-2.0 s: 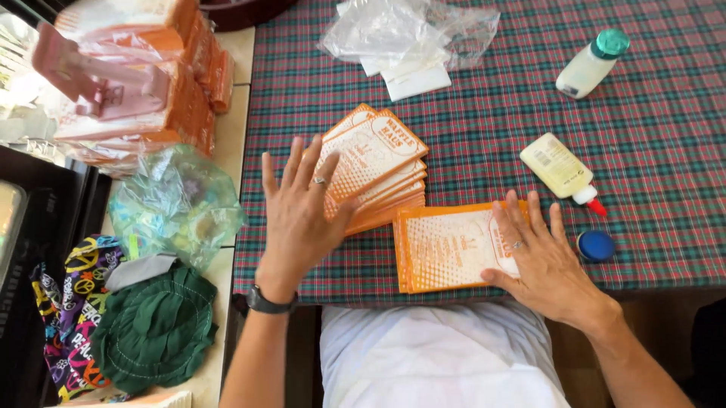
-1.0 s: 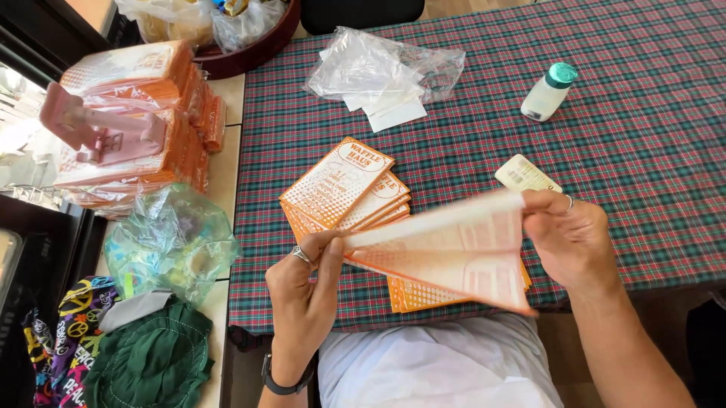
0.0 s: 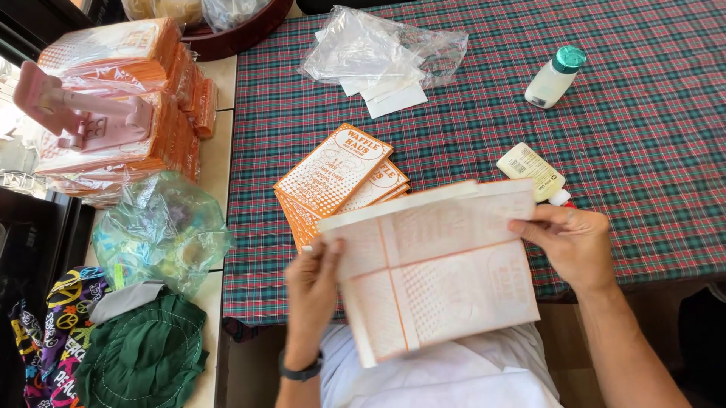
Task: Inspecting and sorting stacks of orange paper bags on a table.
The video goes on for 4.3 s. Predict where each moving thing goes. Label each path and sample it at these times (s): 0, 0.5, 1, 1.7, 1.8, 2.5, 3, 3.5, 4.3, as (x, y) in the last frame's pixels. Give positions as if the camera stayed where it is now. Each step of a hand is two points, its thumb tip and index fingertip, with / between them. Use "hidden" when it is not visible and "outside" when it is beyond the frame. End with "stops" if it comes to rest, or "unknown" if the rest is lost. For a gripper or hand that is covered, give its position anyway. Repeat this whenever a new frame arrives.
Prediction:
bunch of orange paper bags: (408, 278) (335, 282) (439, 275) (318, 262) (347, 253) (524, 216) (440, 260) (317, 269) (285, 245)
orange paper bag: (459, 263) (455, 247) (458, 247) (464, 248) (464, 248) (464, 248) hidden hidden hidden
left hand: (334, 246)/(344, 249) (261, 259)/(268, 274) (365, 249)/(376, 248) (240, 247)/(249, 244) (272, 234)/(277, 239) (407, 220)/(431, 198) (357, 241)/(362, 251) (251, 257)/(249, 256) (223, 256)/(227, 254)
right hand: (512, 229)/(517, 212) (518, 234)/(502, 228) (494, 258)/(507, 234) (595, 211)/(606, 180) (650, 202)/(662, 168) (580, 215)/(588, 192) (526, 226)/(530, 204) (515, 232)/(496, 240) (529, 230)/(531, 224)

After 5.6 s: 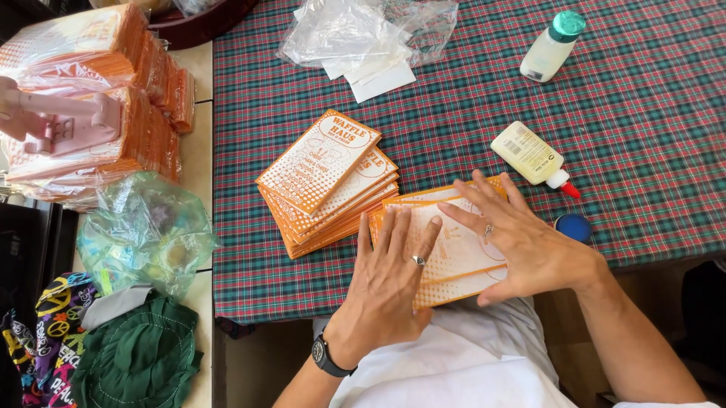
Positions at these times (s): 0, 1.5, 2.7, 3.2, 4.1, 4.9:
bunch of orange paper bags: (319, 162) (319, 162) (336, 259) (424, 254) (249, 250) (283, 241)
left hand: (431, 309)/(438, 218) (426, 265)/(409, 215) (139, 349)/(141, 329) (328, 253)/(336, 235) (189, 262)/(200, 270) (226, 251)/(232, 262)
right hand: (483, 307)/(444, 208) (457, 270)/(454, 206) (463, 263)/(460, 178) (490, 218)/(496, 197) (514, 209)/(493, 219) (519, 223)/(520, 207)

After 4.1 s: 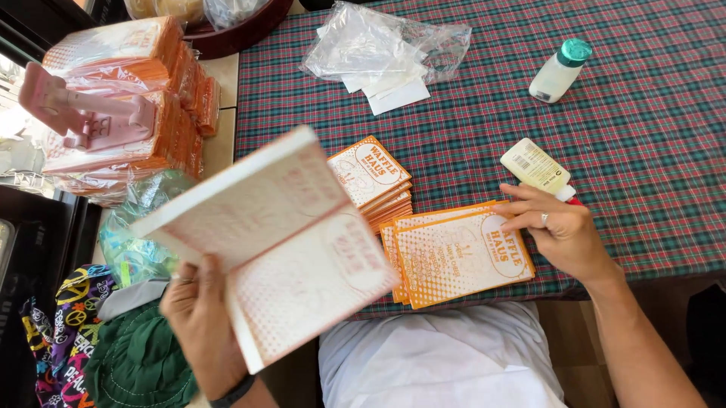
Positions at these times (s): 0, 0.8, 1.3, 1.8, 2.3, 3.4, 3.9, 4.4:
bunch of orange paper bags: (272, 247) (303, 241) (432, 271) (290, 241) (440, 270) (455, 272) (246, 247) (467, 248)
left hand: (217, 255)/(226, 263) (250, 247)/(255, 258) (353, 252)/(364, 247) (236, 249)/(246, 259) (365, 252)/(375, 251) (375, 252)/(387, 249) (197, 257)/(200, 237) (395, 222)/(414, 214)
right hand: (523, 221)/(504, 229) (527, 234)/(529, 219) (500, 257)/(506, 218) (533, 230)/(522, 224) (497, 252)/(508, 224) (511, 242)/(521, 226) (521, 230)/(503, 234) (534, 244)/(530, 217)

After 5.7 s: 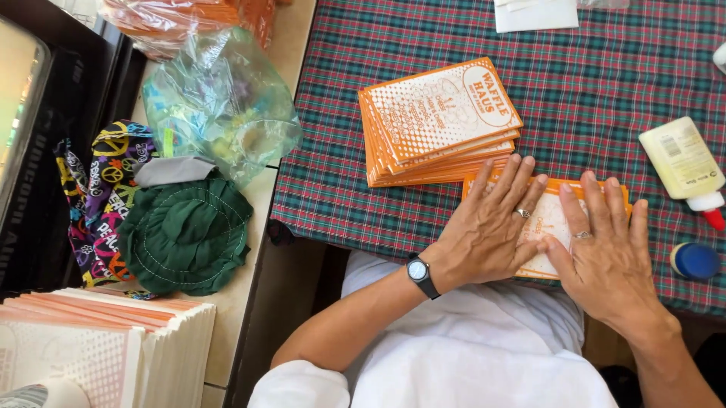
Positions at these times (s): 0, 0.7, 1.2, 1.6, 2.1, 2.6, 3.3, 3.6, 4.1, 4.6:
bunch of orange paper bags: (442, 111) (440, 108) (487, 94) (599, 254) (574, 241) (343, 141) (523, 226) (321, 152) (544, 248) (322, 153)
left hand: (549, 243)/(545, 174) (434, 167)/(426, 124) (402, 119)/(418, 109) (525, 242)/(532, 187) (491, 206)/(500, 205) (275, 145)/(283, 162) (437, 180)/(443, 187) (258, 147)/(267, 163) (465, 195)/(474, 198) (255, 147)/(268, 170)
right hand: (548, 244)/(566, 188) (542, 254)/(580, 179) (602, 218)/(613, 164) (674, 251)/(662, 219) (651, 229)/(677, 214) (650, 222)/(635, 221) (648, 232)/(676, 204) (644, 217)/(638, 216) (626, 238)/(656, 219) (642, 228)/(631, 220)

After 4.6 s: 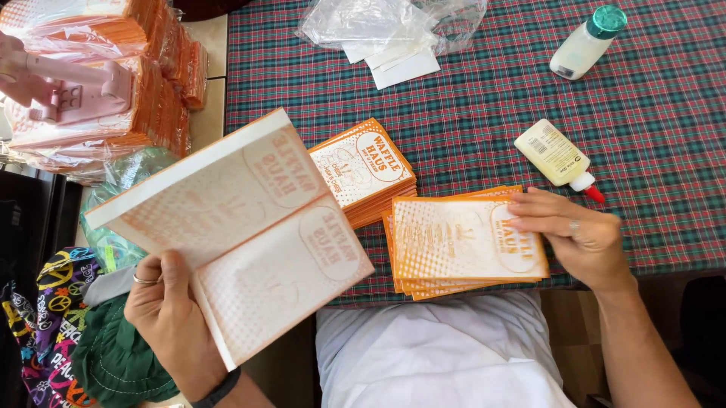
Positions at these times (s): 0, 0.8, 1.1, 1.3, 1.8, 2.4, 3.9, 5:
bunch of orange paper bags: (244, 236) (320, 255) (302, 246) (460, 271) (460, 229) (461, 232) hidden hidden
bunch of orange paper bags: (357, 165) (357, 165) (357, 165) (357, 165) (357, 165) (316, 192) (357, 255) (283, 240)
orange paper bag: hidden (484, 246) (465, 228) hidden hidden hidden hidden hidden
left hand: (177, 249)/(194, 266) (255, 235)/(265, 241) (224, 244)/(234, 262) (353, 238)/(363, 238) (315, 212)/(285, 167) (257, 201)/(260, 192) (296, 245)/(299, 252) (231, 247)/(226, 261)
right hand: (531, 227)/(518, 223) (547, 224)/(559, 206) (532, 219)/(518, 215) (544, 257)/(550, 207) (534, 223)/(514, 228) (454, 270)/(429, 232) (541, 218)/(556, 201) (563, 229)/(540, 223)

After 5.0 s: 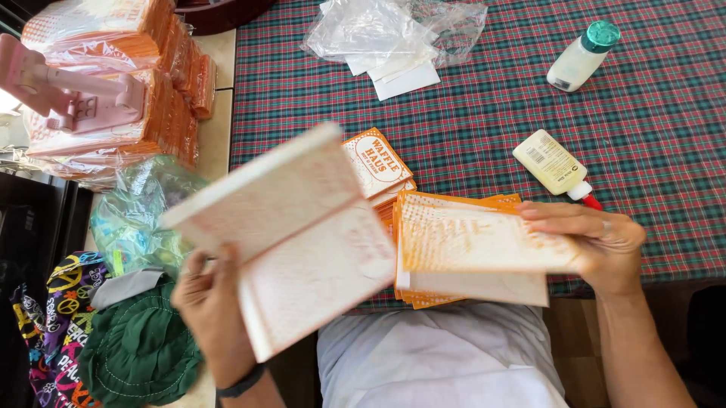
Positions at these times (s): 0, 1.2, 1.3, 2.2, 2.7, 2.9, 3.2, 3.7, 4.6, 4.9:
bunch of orange paper bags: (286, 238) (277, 254) (333, 267) (293, 261) (453, 286) (352, 276) (278, 260) (476, 263) (457, 246) (457, 246)
orange paper bag: hidden hidden hidden hidden hidden (486, 265) (455, 230) (453, 201) hidden hidden
left hand: (235, 249)/(230, 263) (210, 263)/(200, 251) (261, 257)/(255, 254) (227, 260)/(219, 255) (364, 257)/(370, 240) (293, 251)/(295, 242) (212, 259)/(211, 252) (390, 222)/(404, 214) (443, 254)/(423, 199) (450, 263)/(420, 201)
right hand: (560, 232)/(537, 226) (524, 231)/(511, 232) (525, 229)/(510, 224) (520, 236)/(503, 233) (527, 247)/(543, 222) (551, 230)/(555, 214) (519, 237)/(504, 240) (542, 231)/(542, 216) (450, 272)/(452, 210) (445, 274)/(447, 211)

